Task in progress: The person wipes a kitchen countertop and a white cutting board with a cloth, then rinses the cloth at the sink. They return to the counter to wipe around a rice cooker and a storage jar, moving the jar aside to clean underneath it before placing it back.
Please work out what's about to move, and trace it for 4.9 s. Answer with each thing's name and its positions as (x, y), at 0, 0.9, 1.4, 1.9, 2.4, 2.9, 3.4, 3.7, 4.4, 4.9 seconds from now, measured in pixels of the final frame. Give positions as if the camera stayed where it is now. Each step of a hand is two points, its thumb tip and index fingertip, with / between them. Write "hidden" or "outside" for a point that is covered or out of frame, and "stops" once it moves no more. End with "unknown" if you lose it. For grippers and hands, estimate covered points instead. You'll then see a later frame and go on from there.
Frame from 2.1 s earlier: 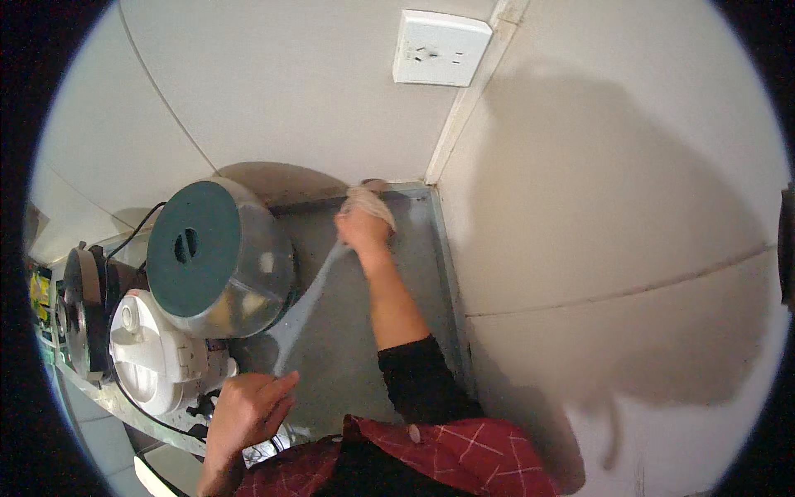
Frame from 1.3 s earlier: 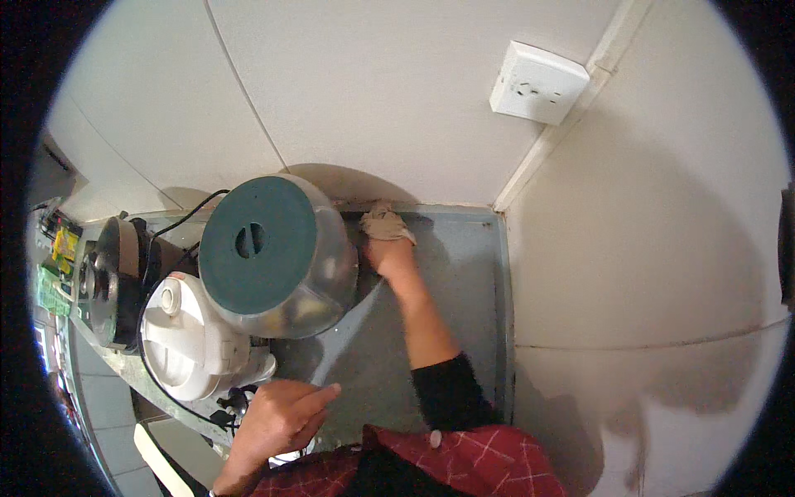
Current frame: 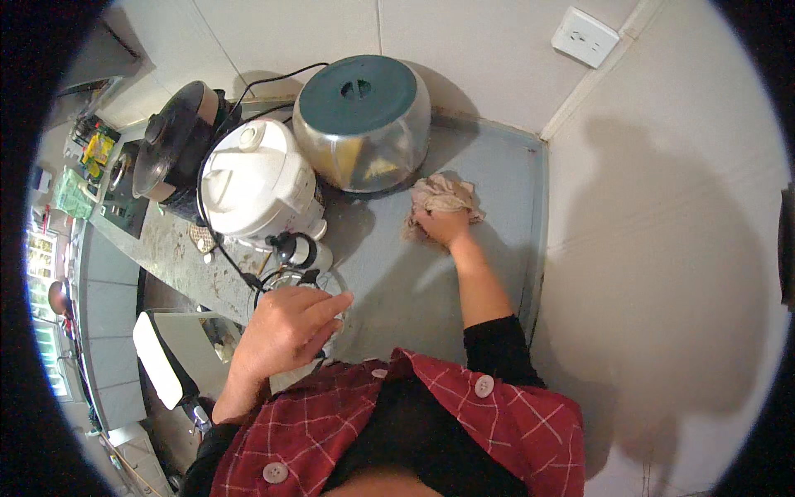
beige cleaning cloth: (443, 199) (416, 357) (485, 229) (484, 323) (422, 422) (381, 417) (447, 400) (479, 379) (471, 364) (474, 376)
left hand: (334, 324)/(346, 299) (258, 347)/(263, 331) (267, 335)/(274, 315) (259, 373)/(266, 362) (294, 418)/(307, 407) (378, 377)/(391, 382) (440, 391)/(448, 383) (466, 380)/(470, 372) (452, 365)/(456, 355) (458, 382)/(464, 375)
right hand: (418, 209)/(419, 195) (392, 360)/(399, 340) (482, 208)/(495, 202) (494, 325)/(506, 322) (439, 416)/(449, 412) (385, 444)/(383, 426) (478, 409)/(482, 406) (499, 381)/(507, 380) (471, 368)/(493, 364) (483, 383)/(504, 381)

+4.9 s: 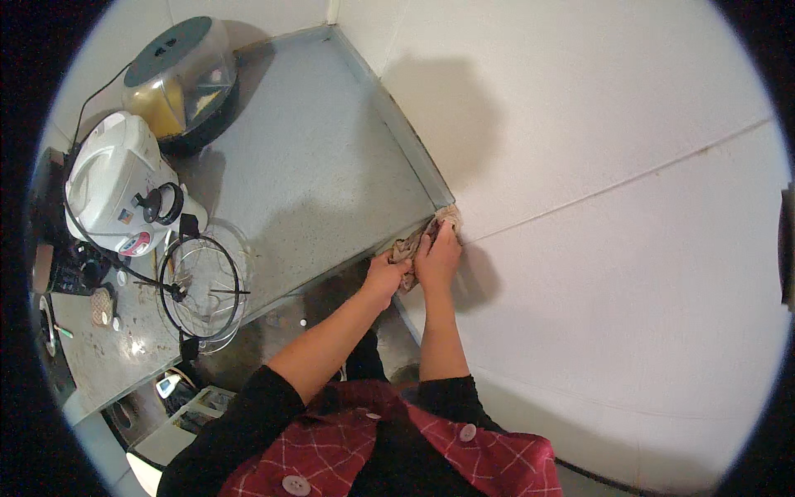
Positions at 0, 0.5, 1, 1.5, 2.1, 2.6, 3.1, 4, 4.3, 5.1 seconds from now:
beige cleaning cloth: (416, 242) (390, 256) (413, 284) (439, 239) (417, 217) (425, 237) (412, 244) (415, 235) (382, 255) (396, 252)
left hand: (408, 260)/(408, 253) (377, 271)/(373, 263) (415, 277)/(418, 269) (423, 250)/(427, 249) (410, 218)/(413, 222) (418, 247)/(419, 249) (410, 244)/(413, 249) (409, 248)/(411, 244) (382, 258)/(383, 255) (391, 255)/(392, 248)
right hand: (429, 240)/(446, 222) (397, 255)/(422, 229) (411, 301)/(402, 302) (458, 224)/(476, 224) (436, 185)/(448, 188) (446, 226)/(455, 227) (434, 225)/(438, 230) (436, 224)/(448, 215) (392, 254)/(397, 252) (421, 226)/(420, 219)

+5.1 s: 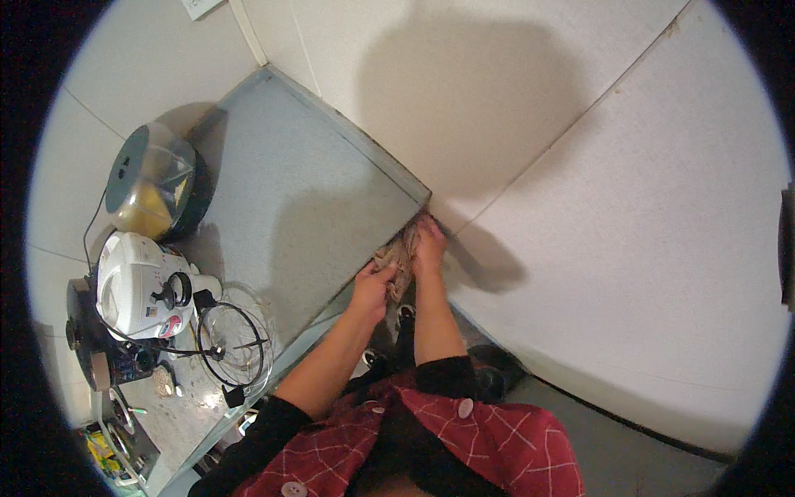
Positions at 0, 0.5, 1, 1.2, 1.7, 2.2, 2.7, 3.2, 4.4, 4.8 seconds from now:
beige cleaning cloth: (401, 255) (408, 276) (403, 257) (418, 261) (347, 224) (314, 239) (286, 177) (265, 245) (301, 231) (290, 244)
left hand: (393, 261)/(394, 253) (406, 284)/(405, 273) (398, 266)/(398, 257) (412, 287)/(411, 275) (365, 256)/(341, 228) (286, 376)/(282, 346) (241, 419)/(236, 417) (256, 385)/(233, 382) (242, 377)/(233, 374) (239, 384)/(233, 382)
right hand: (420, 220)/(419, 212) (425, 248)/(419, 244) (423, 227)/(424, 214) (444, 256)/(445, 218) (334, 208)/(328, 160) (291, 234)/(289, 194) (248, 160)/(239, 133) (264, 251)/(236, 231) (324, 225)/(301, 212) (305, 247)/(281, 230)

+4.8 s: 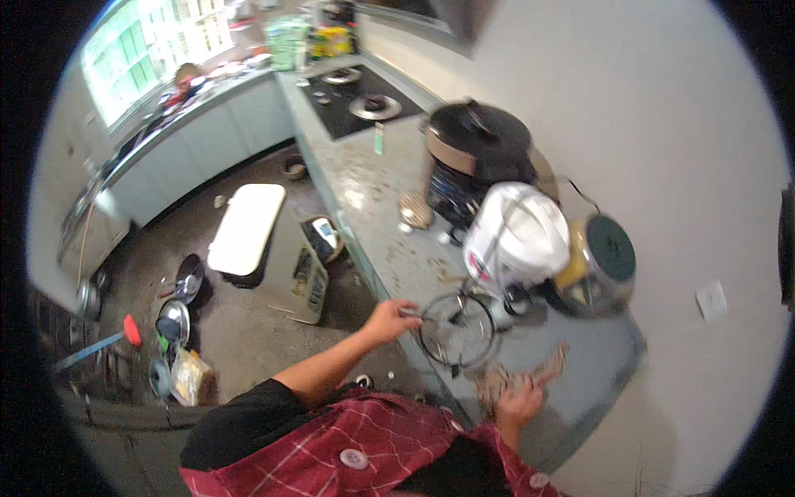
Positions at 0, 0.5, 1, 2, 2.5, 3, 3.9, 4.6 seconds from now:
beige cleaning cloth: (515, 380) (546, 393) (526, 397) (512, 366) (506, 455) (429, 423) (230, 245) (254, 202)
left hand: (418, 323)/(416, 309) (398, 303)/(399, 292) (372, 283)/(373, 280) (398, 286)/(396, 282) (372, 286)/(374, 284) (277, 303)/(280, 304) (227, 259)/(224, 255) (220, 263)/(219, 257)
right hand: (510, 392)/(528, 376) (589, 408)/(587, 399) (534, 402)/(569, 399) (497, 369)/(514, 344) (504, 449)/(518, 442) (430, 431)/(435, 418) (231, 263)/(218, 250) (253, 210)/(245, 201)

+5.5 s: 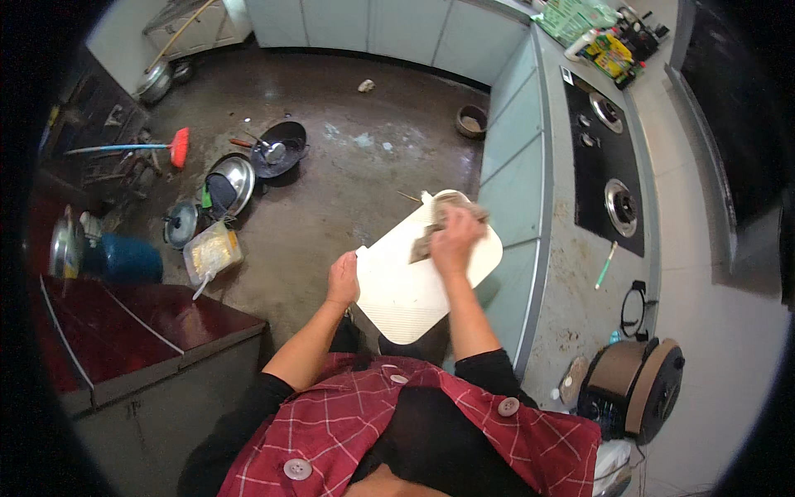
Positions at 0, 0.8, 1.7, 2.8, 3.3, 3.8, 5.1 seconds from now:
beige cleaning cloth: (447, 221) (432, 279) (399, 266) (391, 299) (477, 256) (414, 252) (335, 215)
storage bin with flat white lid: (422, 267) (439, 269) (431, 264) (440, 266) (423, 269) (428, 265) (486, 296)
left hand: (350, 256)/(360, 256) (383, 280)/(381, 250) (368, 260)/(375, 256) (406, 256)/(391, 229) (402, 256)/(389, 254) (384, 244)/(382, 250) (310, 183)/(327, 196)
right hand: (444, 232)/(446, 209) (438, 289)/(427, 270) (405, 272)/(395, 262) (380, 325)/(369, 306) (485, 257)/(484, 241) (400, 273)/(397, 246) (368, 205)/(350, 188)

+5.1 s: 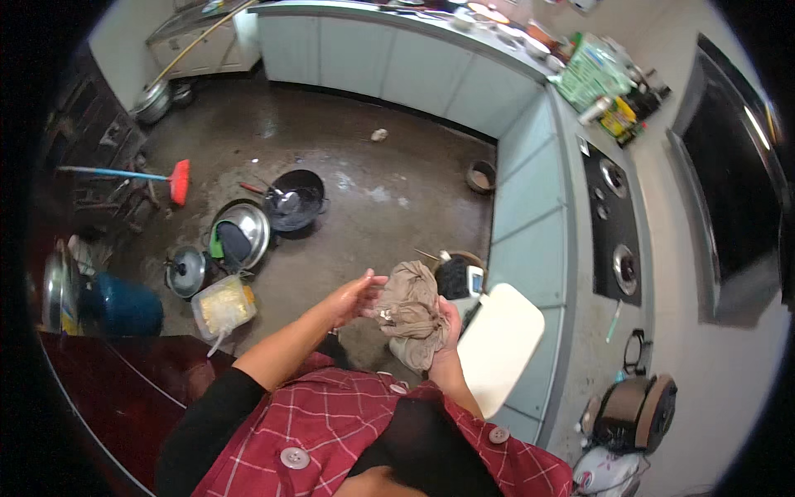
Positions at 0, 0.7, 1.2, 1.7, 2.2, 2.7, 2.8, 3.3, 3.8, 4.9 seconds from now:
beige cleaning cloth: (411, 311) (392, 193) (425, 125) (396, 39) (358, 10) outside outside outside outside (370, 6)
left hand: (372, 275)/(385, 284) (397, 165)/(401, 174) (415, 101)/(417, 109) (371, 43)/(376, 55) (343, 9)/(351, 11) outside outside outside outside (362, 6)/(370, 5)
right hand: (445, 302)/(422, 284) (420, 192)/(402, 193) (444, 123)/(439, 133) (405, 29)/(395, 39) (371, 5)/(362, 6) (381, 1)/(380, 1) outside outside outside outside

